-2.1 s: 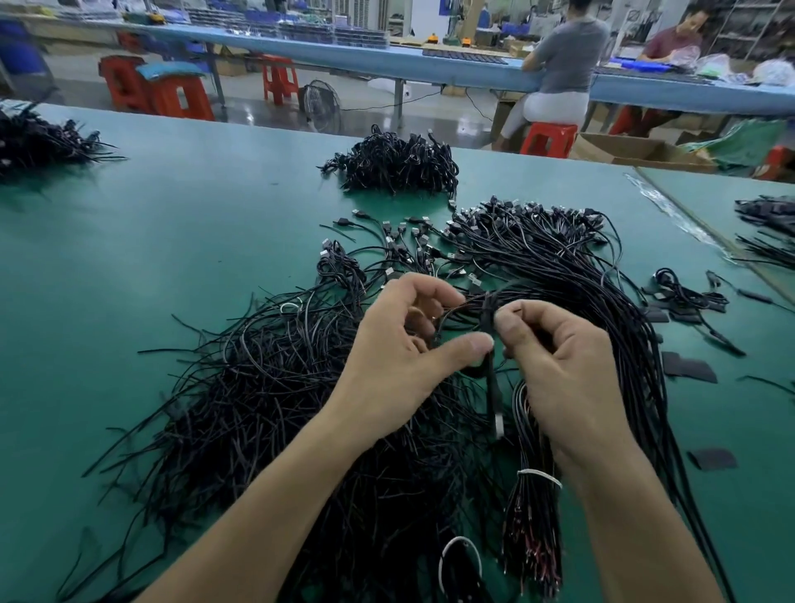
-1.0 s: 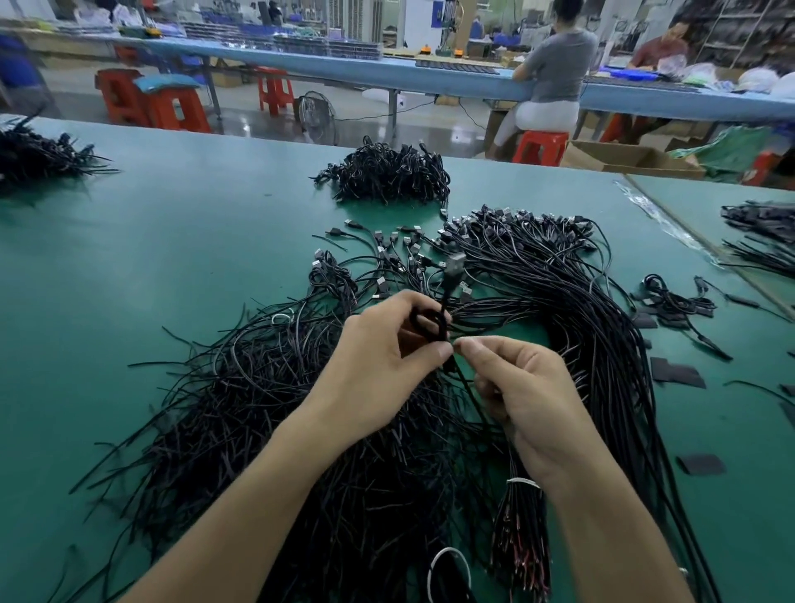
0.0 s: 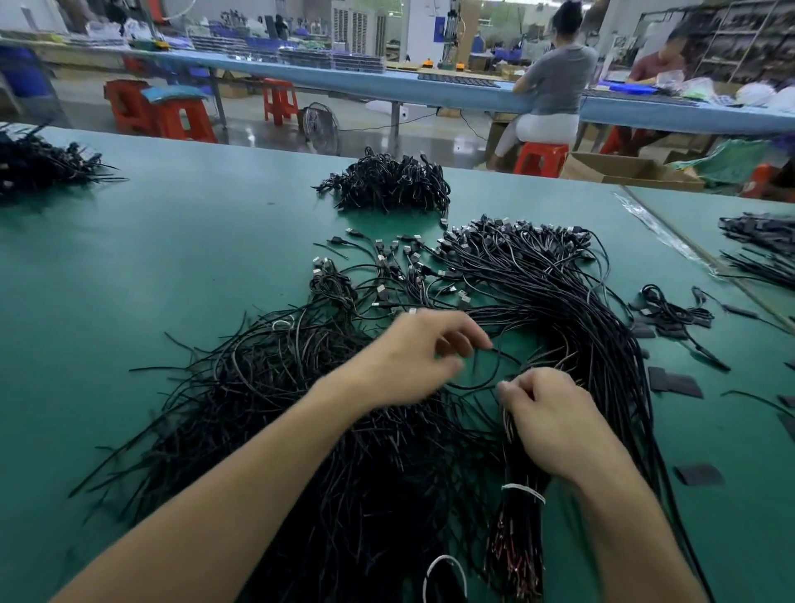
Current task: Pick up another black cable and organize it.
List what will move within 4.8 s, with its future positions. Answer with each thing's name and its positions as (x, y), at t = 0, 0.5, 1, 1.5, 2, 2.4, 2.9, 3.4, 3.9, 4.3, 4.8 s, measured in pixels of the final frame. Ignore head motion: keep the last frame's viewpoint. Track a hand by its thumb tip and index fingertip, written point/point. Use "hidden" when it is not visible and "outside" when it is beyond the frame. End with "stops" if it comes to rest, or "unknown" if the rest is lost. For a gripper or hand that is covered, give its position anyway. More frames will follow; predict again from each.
black USB cable: (497, 367) (471, 371) (462, 375) (428, 357) (447, 366) (441, 350) (468, 335) (434, 340) (460, 319) (440, 371) (443, 362)
left hand: (459, 357)/(488, 345) (487, 351)/(480, 356) (475, 348)/(436, 388) (405, 276)/(435, 327) (456, 334)/(412, 373) (436, 338)/(409, 367) (445, 316)/(402, 350) (448, 351)/(433, 344) (420, 313)/(415, 353) (471, 369)/(453, 442) (483, 360)/(454, 451)
right hand: (499, 380)/(522, 418) (438, 398)/(492, 429) (447, 398)/(454, 422) (464, 405)/(503, 471) (479, 418)/(481, 361) (482, 330)/(483, 390) (547, 320)/(536, 362) (430, 348)/(413, 322) (508, 340)/(494, 332) (455, 361)/(443, 354) (446, 334)/(444, 365)

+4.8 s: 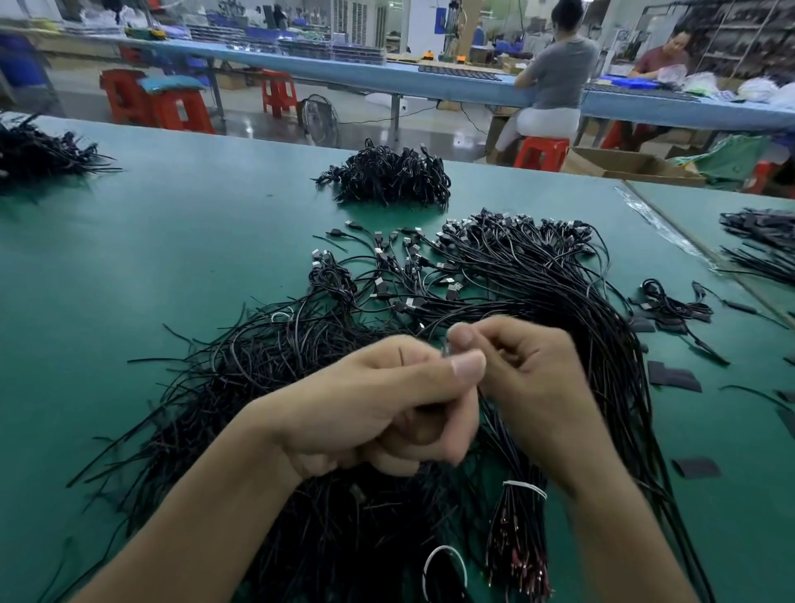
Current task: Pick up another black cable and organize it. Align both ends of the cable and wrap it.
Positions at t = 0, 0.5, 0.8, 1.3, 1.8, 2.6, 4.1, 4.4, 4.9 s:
black USB cable: (445, 352) (425, 344) (425, 373) (407, 359) (379, 339) (415, 336) (389, 338) (380, 343) (372, 333)
left hand: (485, 350)/(456, 441) (448, 342)/(457, 397) (452, 307)/(443, 422) (406, 282)/(441, 281) (420, 284)/(406, 346) (424, 306)/(454, 308) (403, 265)/(451, 297) (406, 278)/(428, 302) (354, 259)/(407, 266)
right hand: (447, 325)/(445, 356) (433, 377)/(448, 403) (449, 333)/(455, 356) (412, 376)/(433, 412) (456, 327)/(437, 359) (420, 392)/(435, 427) (412, 347)/(401, 302) (410, 350)/(446, 294) (394, 366)/(381, 376)

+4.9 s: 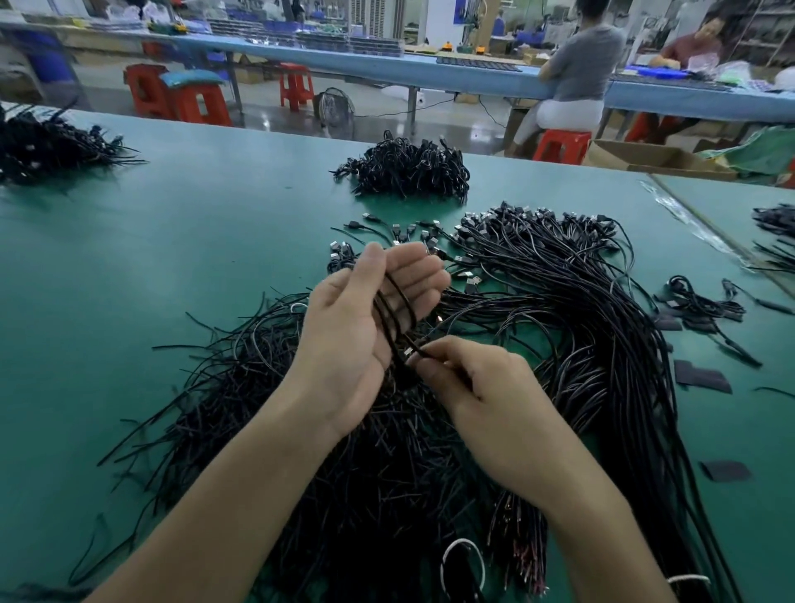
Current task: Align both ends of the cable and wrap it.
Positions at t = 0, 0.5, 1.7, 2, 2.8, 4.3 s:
black USB cable: (395, 323) (429, 373) (445, 351) (456, 354) (422, 376) (445, 333)
left hand: (379, 248)/(432, 256) (463, 310)/(451, 401) (485, 362)/(497, 389) (471, 323)/(426, 383) (463, 313)/(426, 379) (457, 284)/(462, 364)
right hand: (417, 357)/(402, 366) (469, 334)/(464, 344) (508, 297)/(511, 304) (472, 341)/(469, 348) (460, 343)/(444, 340) (501, 306)/(495, 319)

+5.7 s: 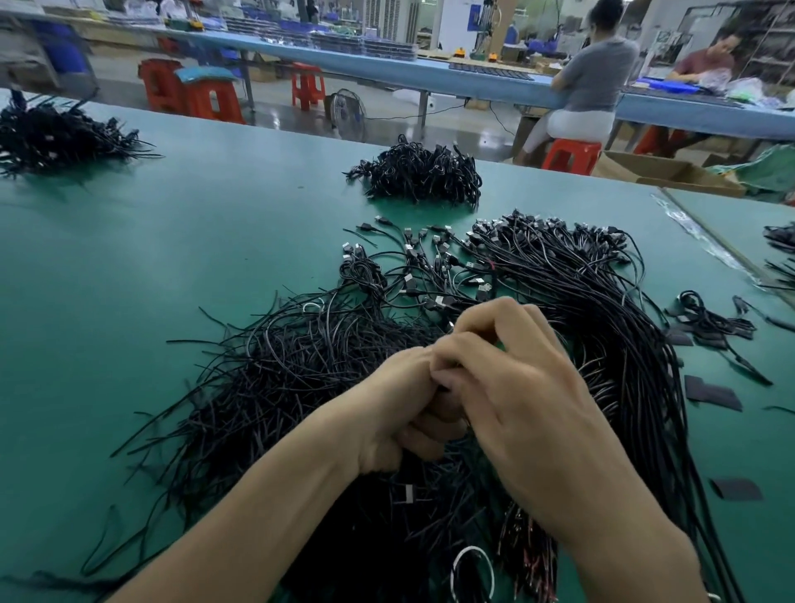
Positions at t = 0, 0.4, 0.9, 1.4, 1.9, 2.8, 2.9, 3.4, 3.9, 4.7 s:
black USB cable: (440, 395) (467, 390) (468, 401) (485, 315) (477, 324) (499, 321) (498, 316) (468, 309) (480, 317) (370, 262)
thin black cable tie: hidden (457, 372) (460, 384) (496, 320) (483, 323) (497, 333) (497, 326) (478, 337) (478, 340) hidden
left hand: (458, 369)/(443, 399) (529, 438)/(491, 431) (494, 458)/(490, 439) (490, 330)/(500, 301) (447, 316)/(482, 303) (511, 350)/(472, 336) (496, 352)/(465, 342) (485, 324)/(475, 301) (480, 344)/(489, 321) (504, 300)/(491, 365)
right hand: (444, 369)/(439, 381) (463, 379)/(461, 379) (456, 377)/(455, 388) (506, 309)/(494, 320) (485, 325)/(470, 347) (506, 320)/(496, 327) (506, 315)/(499, 324) (466, 335)/(454, 333) (475, 342)/(464, 360) (470, 339)/(491, 405)

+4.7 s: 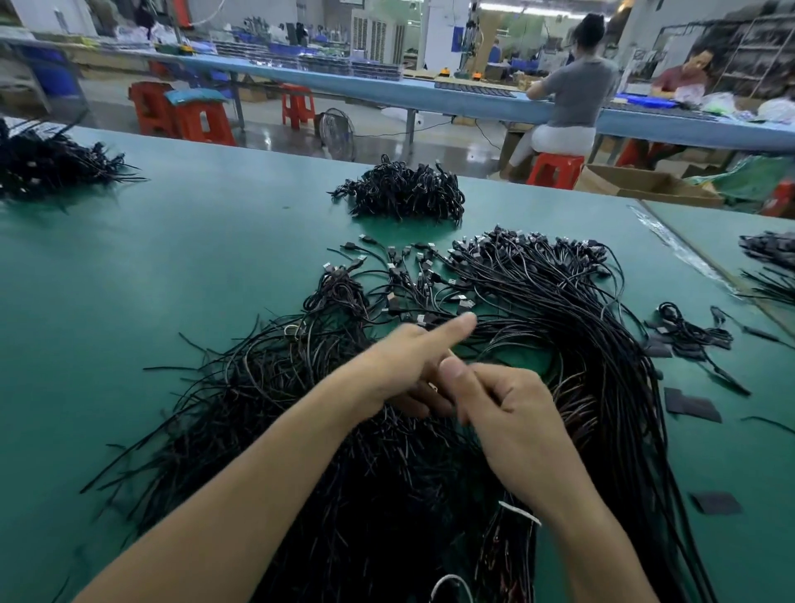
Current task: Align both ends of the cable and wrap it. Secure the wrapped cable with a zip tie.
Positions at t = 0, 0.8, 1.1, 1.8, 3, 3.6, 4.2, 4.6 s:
black USB cable: (442, 379) (478, 369) (408, 384) (324, 407) (444, 324) (473, 336) (426, 348) (393, 343)
left hand: (477, 321)/(467, 386) (495, 388)/(470, 455) (427, 320)/(449, 337) (284, 281)/(305, 276) (432, 330)/(404, 316) (491, 370)/(441, 425) (470, 348)/(485, 389) (420, 319)/(456, 338)
right hand: (441, 363)/(464, 429) (469, 370)/(460, 411) (417, 395)/(401, 406) (493, 425)/(488, 427) (487, 356)/(461, 367) (549, 329)/(513, 334) (447, 360)/(436, 386) (416, 436)/(424, 468)

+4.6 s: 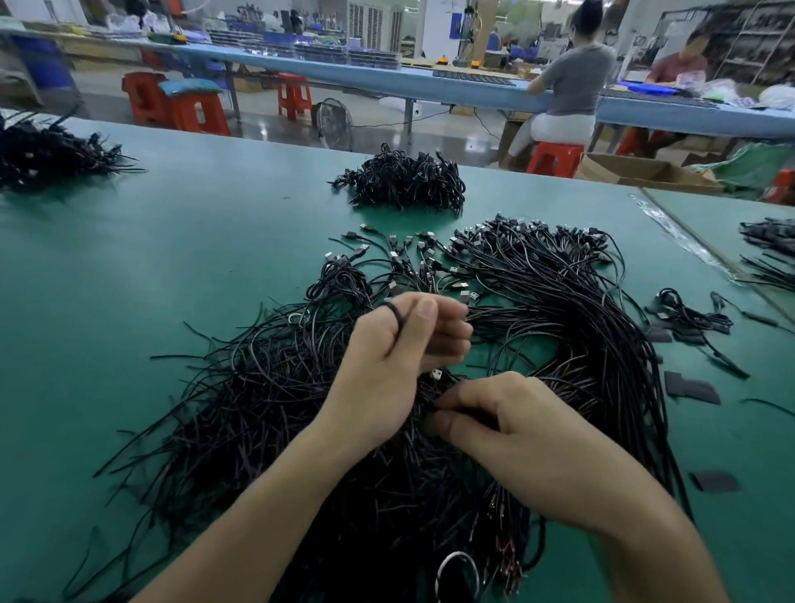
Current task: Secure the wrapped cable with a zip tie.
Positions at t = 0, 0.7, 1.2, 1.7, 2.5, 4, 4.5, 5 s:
black USB cable: (400, 326) (389, 435) (387, 353) (403, 369) (423, 391) (448, 390) (397, 329) (384, 327)
left hand: (426, 302)/(462, 321) (469, 369)/(409, 478) (390, 264)/(449, 276) (456, 315)/(427, 386) (462, 322)/(448, 432) (462, 316)/(482, 421) (400, 278)/(396, 356) (385, 279)/(410, 348)
right hand: (425, 416)/(433, 446) (427, 406)/(454, 397) (393, 421)/(381, 452) (473, 332)/(449, 350) (436, 381)/(458, 386) (448, 364)/(453, 352) (453, 390)/(471, 397) (454, 410)/(462, 426)

